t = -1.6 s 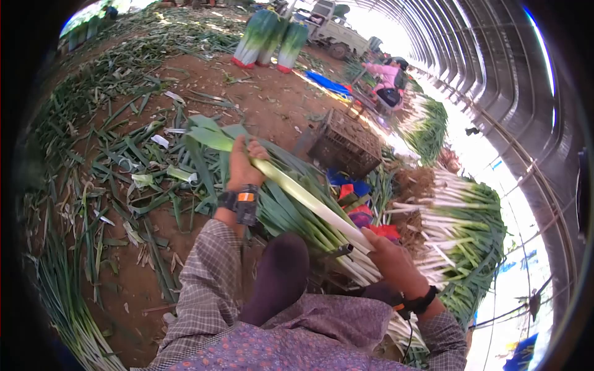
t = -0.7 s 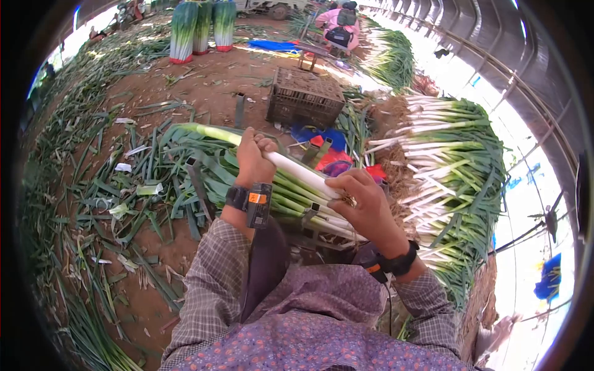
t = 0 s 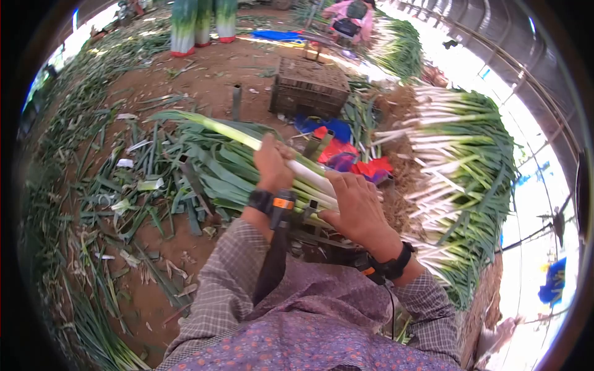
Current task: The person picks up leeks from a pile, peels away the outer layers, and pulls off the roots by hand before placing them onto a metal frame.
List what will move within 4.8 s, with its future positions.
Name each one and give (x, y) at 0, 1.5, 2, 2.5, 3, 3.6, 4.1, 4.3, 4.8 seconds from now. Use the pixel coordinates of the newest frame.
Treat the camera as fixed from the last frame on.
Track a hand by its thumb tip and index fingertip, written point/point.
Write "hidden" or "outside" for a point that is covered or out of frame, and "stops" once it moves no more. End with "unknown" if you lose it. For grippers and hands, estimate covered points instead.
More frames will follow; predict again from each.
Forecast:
long leek with green leaves: (255, 144) (295, 112) (304, 139) (295, 149) (333, 135) (305, 159) (306, 158) (295, 157) (295, 157)
left hand: (271, 134)/(273, 145) (277, 111)/(277, 107) (288, 153)/(282, 154) (300, 161)/(292, 158) (306, 163)/(297, 158) (309, 168)/(303, 162) (303, 147)/(304, 142) (290, 138)/(295, 135) (269, 135)/(266, 136)
right hand: (329, 201)/(332, 178) (356, 136)/(357, 129) (347, 158)/(347, 153) (337, 166)/(337, 159) (364, 146)/(363, 140) (338, 174)/(336, 167) (351, 184)/(349, 179) stops

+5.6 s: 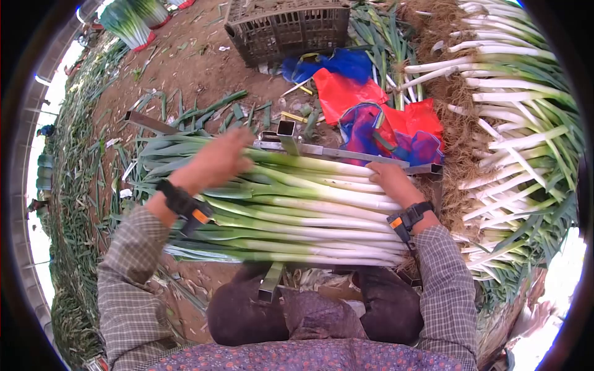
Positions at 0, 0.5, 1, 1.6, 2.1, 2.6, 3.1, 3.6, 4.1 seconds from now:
long leek with green leaves: (283, 160) (307, 163) (307, 163) (307, 163) (307, 163) (307, 163) hidden hidden hidden
pair of leafy leeks: hidden hidden (527, 238) (526, 227) (532, 226) (519, 281) hidden (209, 220) (206, 230)
left hand: (241, 155)/(243, 133) (255, 174)/(260, 151) (265, 181)/(268, 173) (264, 180)/(268, 173) (261, 177)/(264, 171) (263, 176)/(266, 172) (188, 239)/(196, 234) (188, 254)/(192, 248) (186, 237)/(190, 230)
right hand: (372, 178)/(368, 168) (386, 174)/(381, 165) (516, 223)/(514, 219) (515, 221)/(516, 227) (525, 215)/(525, 218) (491, 300)/(490, 288) unknown

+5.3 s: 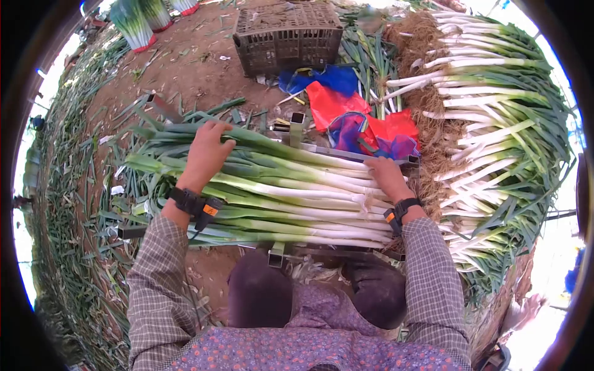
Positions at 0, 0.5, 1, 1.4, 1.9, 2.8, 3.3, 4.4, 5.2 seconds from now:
pair of leafy leeks: (274, 167) (287, 171) (276, 185) (289, 150) (297, 157) (312, 162) stops
pair of slim short-leaved leeks: hidden hidden hidden hidden hidden (533, 142) (533, 142) (530, 143) (542, 168)
left hand: (233, 145)/(230, 132) (241, 145)/(241, 129) (235, 191)/(240, 179) (248, 148)/(253, 135) (263, 149)/(262, 144) (278, 186)/(280, 163) (280, 184)/(279, 162) (287, 180)/(281, 156) (281, 183)/(281, 159)
right hand: (371, 170)/(365, 161) (367, 164)/(363, 157) (337, 203)/(335, 190) (374, 167)/(373, 159) (374, 173)/(379, 168) (397, 195)/(395, 189) (487, 133)/(490, 136) (513, 139)/(516, 139) (545, 177)/(539, 170)

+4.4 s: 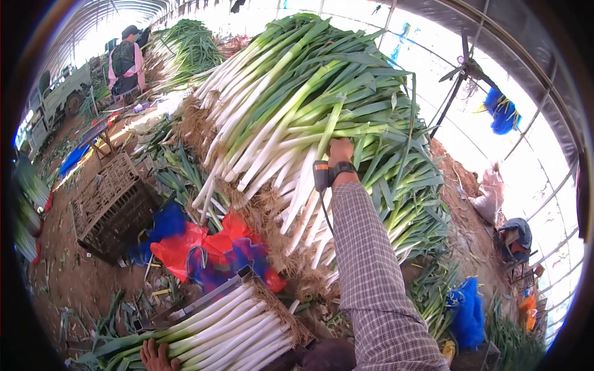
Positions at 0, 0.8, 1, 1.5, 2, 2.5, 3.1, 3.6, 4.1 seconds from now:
pair of slim short-leaved leeks: (336, 135) (364, 150) (451, 165) (508, 256) outside outside hidden hidden outside
left hand: (177, 359)/(161, 343) (177, 363)/(163, 346) (176, 363)/(163, 348) (171, 356)/(160, 341) outside unknown
right hand: (329, 139)/(333, 134) (387, 136)/(376, 137) (476, 152)/(470, 151) (490, 209)/(486, 209) unknown

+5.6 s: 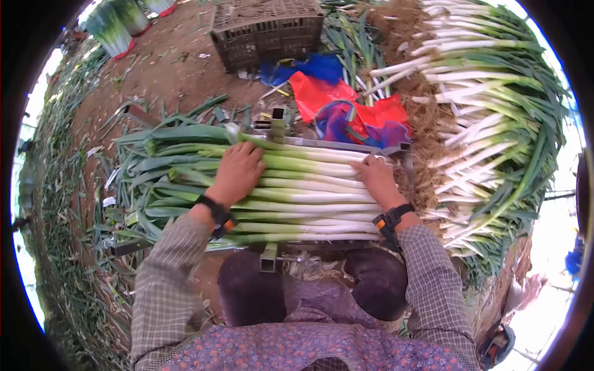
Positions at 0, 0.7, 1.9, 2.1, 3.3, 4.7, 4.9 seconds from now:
pair of slim short-leaved leeks: (283, 162) (295, 162) (295, 162) (295, 162) (295, 162) hidden hidden
leek with green leaves: hidden hidden (488, 173) (479, 171) hidden (281, 154) (284, 158)
left hand: (263, 165)/(260, 153) (144, 140)/(144, 127) (265, 164)/(268, 151) (266, 165)/(268, 152) (265, 167)/(263, 158) (261, 157)/(256, 158) (261, 158)/(259, 151)
right hand: (359, 181)/(353, 167) (356, 179)/(353, 167) (471, 168)/(474, 171) (462, 171)/(465, 179) unknown

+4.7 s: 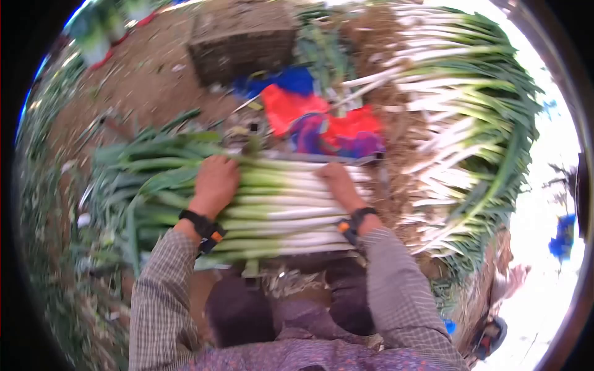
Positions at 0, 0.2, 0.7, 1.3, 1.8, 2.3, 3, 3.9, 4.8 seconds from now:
slender leek with green leaves: hidden hidden (469, 152) (489, 232) outside (209, 32) (224, 163) (243, 164) (266, 168)
left hand: (236, 173)/(231, 173) (236, 173)/(234, 166) (235, 173)/(234, 164) (237, 173)/(233, 165) (242, 175)/(234, 167) (239, 181)/(233, 172) (237, 188)/(231, 174) (231, 168)/(228, 160) (229, 169)/(228, 160)
right hand: (322, 178)/(316, 176) (343, 174)/(341, 169) (447, 157)/(456, 162) (456, 291)/(467, 284) unknown

